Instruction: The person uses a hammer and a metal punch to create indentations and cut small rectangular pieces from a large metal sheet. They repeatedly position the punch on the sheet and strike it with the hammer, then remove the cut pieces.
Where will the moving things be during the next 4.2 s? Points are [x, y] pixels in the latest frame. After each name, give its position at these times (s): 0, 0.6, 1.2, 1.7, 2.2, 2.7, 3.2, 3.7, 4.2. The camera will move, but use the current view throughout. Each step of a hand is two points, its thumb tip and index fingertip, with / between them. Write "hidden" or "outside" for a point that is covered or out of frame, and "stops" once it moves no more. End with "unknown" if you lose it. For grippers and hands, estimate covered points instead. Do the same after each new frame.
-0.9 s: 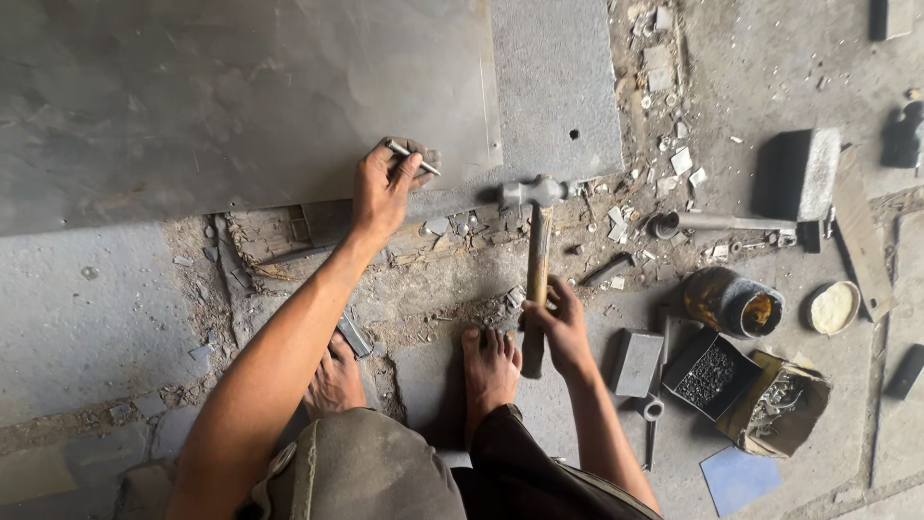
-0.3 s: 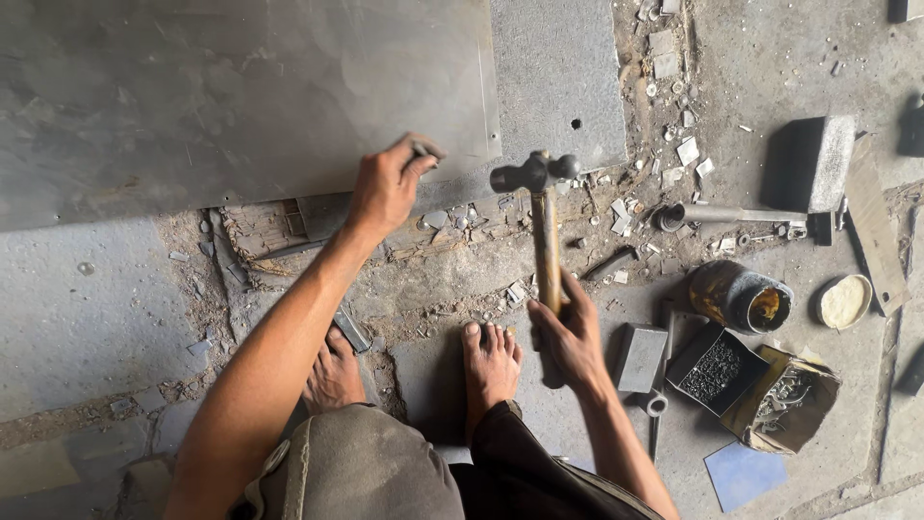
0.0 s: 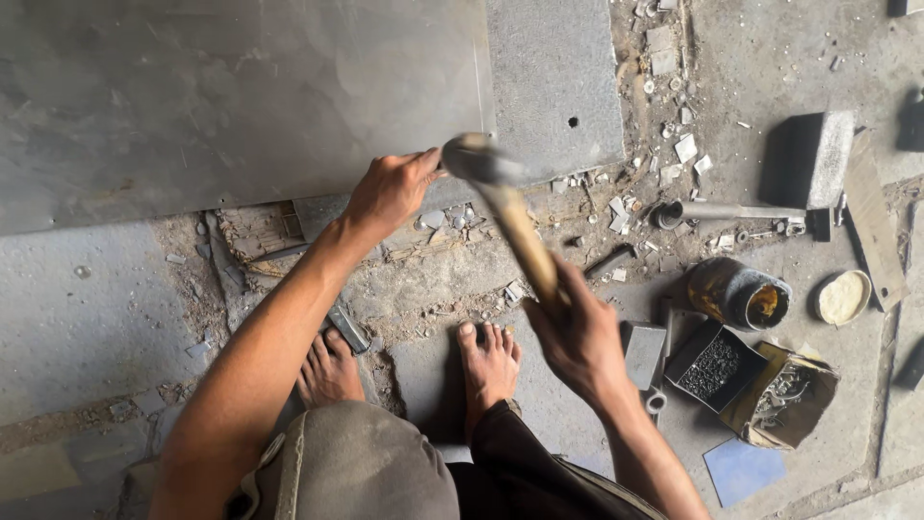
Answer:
ball-peen hammer with wooden handle: [514, 224] [615, 269] [552, 188] [583, 231] [616, 236] [626, 194] [557, 125] [567, 230] hidden
small metal punch: [436, 168] [454, 119] [476, 134] [440, 157] [453, 49] [454, 49] [472, 38] hidden hidden
large dark metal sheet: [243, 95] [243, 95] [243, 95] [258, 94] [253, 88] [253, 88] [253, 88] [253, 88] [103, 128]
left hand: [434, 166]/[440, 162] [463, 116]/[466, 118] [487, 134]/[485, 133] [448, 150]/[452, 155] [459, 49]/[456, 48] [463, 45]/[463, 46] [486, 51]/[483, 51] [409, 259]/[425, 258] [157, 219]/[149, 221]
right hand: [528, 307]/[553, 256] [590, 331]/[615, 296] [558, 275]/[591, 226] [573, 292]/[596, 252] [590, 304]/[616, 268] [601, 272]/[636, 228] [555, 211]/[584, 168] [550, 245]/[557, 228] [477, 184]/[492, 182]

